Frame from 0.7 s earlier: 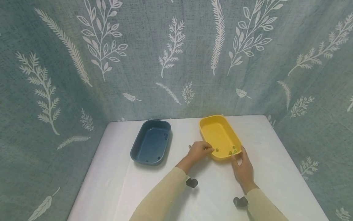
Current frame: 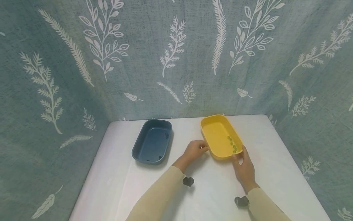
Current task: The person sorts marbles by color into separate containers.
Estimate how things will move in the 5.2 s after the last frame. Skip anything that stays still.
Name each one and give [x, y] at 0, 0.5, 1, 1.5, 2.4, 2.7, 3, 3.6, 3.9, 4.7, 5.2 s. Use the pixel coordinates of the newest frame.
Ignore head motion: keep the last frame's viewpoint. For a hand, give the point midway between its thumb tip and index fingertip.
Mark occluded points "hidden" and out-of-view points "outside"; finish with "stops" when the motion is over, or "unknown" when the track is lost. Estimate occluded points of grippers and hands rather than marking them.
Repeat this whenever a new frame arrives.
green glass marble: hidden hidden hidden [190, 145] [190, 147] [191, 147] [193, 146] [199, 146] [201, 145] [208, 143] [210, 144]
left hand: [204, 147] [197, 146] [190, 145] [188, 146] [188, 147] [189, 148] [191, 147] [198, 146] [200, 146] [206, 143] [206, 144]

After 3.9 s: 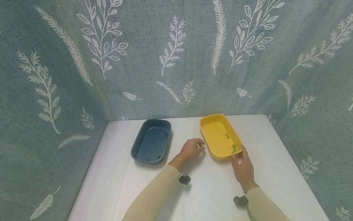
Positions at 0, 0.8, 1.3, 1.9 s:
green glass marble: [201, 145] [208, 143] [209, 144] [218, 150]

